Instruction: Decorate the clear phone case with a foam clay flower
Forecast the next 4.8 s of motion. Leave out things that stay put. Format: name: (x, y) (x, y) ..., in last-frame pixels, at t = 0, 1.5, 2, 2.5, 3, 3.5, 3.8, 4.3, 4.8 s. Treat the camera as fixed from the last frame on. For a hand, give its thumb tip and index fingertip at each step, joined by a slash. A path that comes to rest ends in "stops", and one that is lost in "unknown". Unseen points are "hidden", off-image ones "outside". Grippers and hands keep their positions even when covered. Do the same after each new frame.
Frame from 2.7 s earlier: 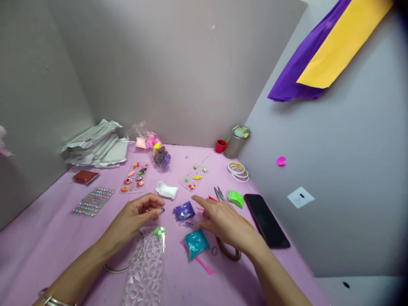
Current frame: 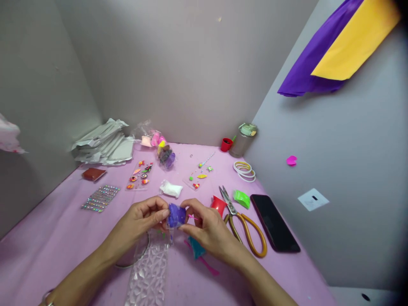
purple clay packet: (177, 215) (175, 213) (180, 206) (179, 209) (180, 208) (185, 207) (172, 213) (181, 221) (205, 195)
left hand: (172, 209)/(169, 218) (166, 211)/(164, 215) (171, 218)/(175, 202) (170, 218)/(178, 197) (170, 218)/(178, 198) (172, 221)/(180, 203) (176, 217)/(172, 207) (171, 218)/(173, 215) (154, 204)/(160, 199)
right hand: (181, 228)/(180, 214) (184, 222)/(180, 208) (182, 219)/(185, 206) (182, 223)/(183, 211) (183, 220)/(185, 209) (185, 219)/(187, 212) (176, 228)/(179, 214) (170, 231)/(175, 220) unknown

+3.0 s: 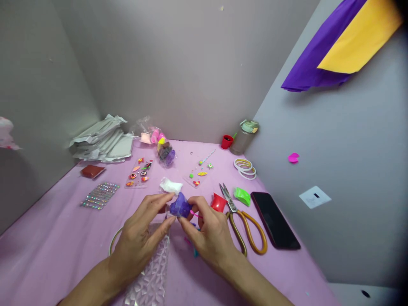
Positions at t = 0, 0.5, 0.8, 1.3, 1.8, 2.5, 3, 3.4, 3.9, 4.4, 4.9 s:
purple clay packet: (180, 206) (185, 205) (172, 211) (181, 219) (207, 192) (225, 172) stops
red clay packet: (218, 203) (218, 203) (218, 203) (218, 203) (218, 203) (214, 204) (183, 226) (177, 214) (173, 214) (180, 217) (182, 216)
pink plastic sculpting tool: (193, 213) (195, 210) (186, 215) hidden hidden hidden (193, 232) (194, 232) (194, 222) (197, 218) (191, 221)
left hand: (170, 216)/(178, 196) (172, 219)/(180, 200) (176, 214)/(172, 205) (171, 215)/(173, 212) (154, 202)/(160, 197) (169, 217)/(171, 215) (178, 224)/(182, 229) (176, 222)/(170, 234) (178, 234)/(176, 245) (181, 225)/(176, 236) (179, 227)/(177, 238)
right hand: (183, 218)/(185, 206) (185, 216)/(187, 209) (175, 226)/(179, 212) (170, 229)/(175, 218) unknown

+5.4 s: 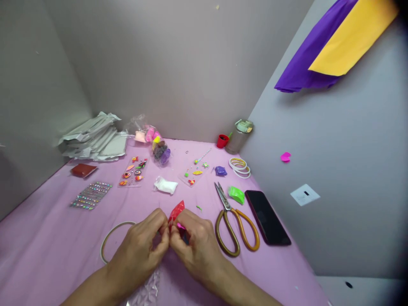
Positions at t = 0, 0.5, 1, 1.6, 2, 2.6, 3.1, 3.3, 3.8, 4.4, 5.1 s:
red clay packet: (177, 212) (170, 220) (175, 219) (171, 221) (186, 207) (173, 223) (174, 220) (175, 220) (175, 221) (178, 226) (172, 210)
pink plastic sculpting tool: (181, 227) (194, 219) (187, 228) (182, 235) (196, 218) (183, 235) (187, 232) (187, 231) (187, 233) (192, 229) (187, 223)
left hand: (167, 228)/(164, 239) (163, 218)/(160, 224) (160, 219)/(169, 214) (163, 220)/(167, 221) (162, 214)/(169, 209) (165, 213)/(161, 228) (161, 213)/(158, 227) (160, 214)/(165, 219) (166, 216)/(170, 219) (171, 219)/(169, 228) (174, 222)/(174, 228)
right hand: (175, 231)/(174, 239) (174, 232)/(177, 223) (179, 229)/(175, 209) (178, 230)/(172, 213) (187, 219)/(187, 204) (174, 232)/(176, 219) (175, 233)/(175, 213) (176, 231)/(177, 213) (178, 231)/(177, 216) (172, 230)/(184, 227) (175, 231)/(177, 229)

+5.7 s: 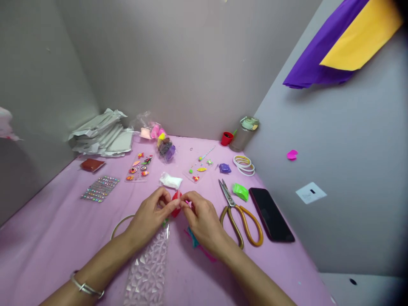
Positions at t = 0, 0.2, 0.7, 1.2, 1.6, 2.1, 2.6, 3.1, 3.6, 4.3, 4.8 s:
red clay packet: (177, 204) (176, 204) (178, 206) (185, 209) (187, 203) (186, 205) (183, 208) (183, 211) (184, 208) (190, 204) (210, 198)
pink plastic sculpting tool: (190, 206) (189, 202) (193, 203) (197, 199) (197, 201) (195, 219) (191, 225) (191, 228) (196, 223) (202, 221) (200, 216)
left hand: (180, 199)/(173, 206) (181, 198)/(173, 206) (179, 210)/(173, 216) (184, 210)/(177, 219) (177, 208)/(176, 214) (175, 204)/(178, 204) (172, 205)/(176, 208) (174, 208)/(176, 213) (171, 207)/(177, 204) (161, 192)/(160, 198) (166, 196)/(158, 205)
right hand: (184, 203)/(179, 207) (185, 202)/(175, 206) (178, 206)/(177, 212) (184, 209)/(187, 214) (185, 210)/(184, 215) (189, 213)/(183, 197) (188, 213)/(182, 200) (185, 214)/(180, 202) (187, 216)/(181, 201) (188, 213)/(188, 197) (209, 205)/(212, 198)

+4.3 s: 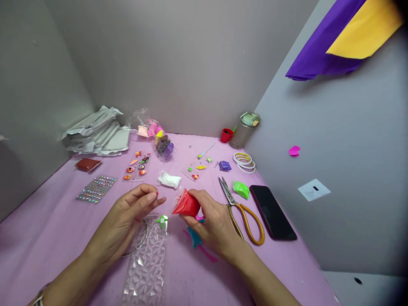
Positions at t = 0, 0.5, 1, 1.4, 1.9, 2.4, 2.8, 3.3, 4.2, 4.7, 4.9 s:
red clay packet: (187, 205) (209, 197) (215, 195) stops
pink plastic sculpting tool: (201, 221) (199, 216) (197, 212) (199, 215) (198, 215) (199, 217) (199, 217) (200, 218) (198, 223) (194, 232) (190, 231)
small bit of red clay: (156, 193) (157, 198) (160, 201) (162, 203) hidden hidden hidden hidden hidden hidden hidden
left hand: (157, 192)/(157, 198) (162, 196)/(154, 206) (166, 202)/(160, 208) (162, 194)/(166, 196) (165, 202)/(162, 201) (167, 202)/(163, 201) (168, 203)/(164, 191) (164, 198)/(163, 191) (167, 202)/(165, 190) stops
right hand: (186, 213)/(186, 196) (209, 204)/(212, 196) (191, 210)/(190, 201) (190, 209)/(188, 205) (190, 209)/(189, 205) (190, 209)/(189, 207) (190, 209)/(189, 208) (189, 211)/(188, 209) (187, 214)/(186, 214) (180, 225)/(174, 229) (179, 230)/(172, 232)

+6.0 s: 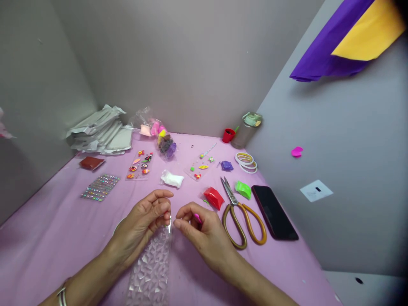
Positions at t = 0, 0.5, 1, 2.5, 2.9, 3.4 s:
clear textured phone case with clay flower: (150, 261) (153, 256) (151, 254) (158, 227) (155, 229) (154, 229)
pink plastic sculpting tool: (198, 218) (176, 218) (180, 250) (189, 220) (188, 221) (186, 223)
left hand: (172, 200)/(173, 195) (161, 192)/(159, 184) (136, 211)/(134, 203) (152, 203)/(149, 191) (153, 205)/(149, 193) (155, 206)/(152, 193)
right hand: (176, 222)/(176, 224) (170, 245)/(173, 220) (171, 259)/(168, 232) (167, 227)/(165, 222) (166, 228)/(166, 224) (164, 232)/(166, 229)

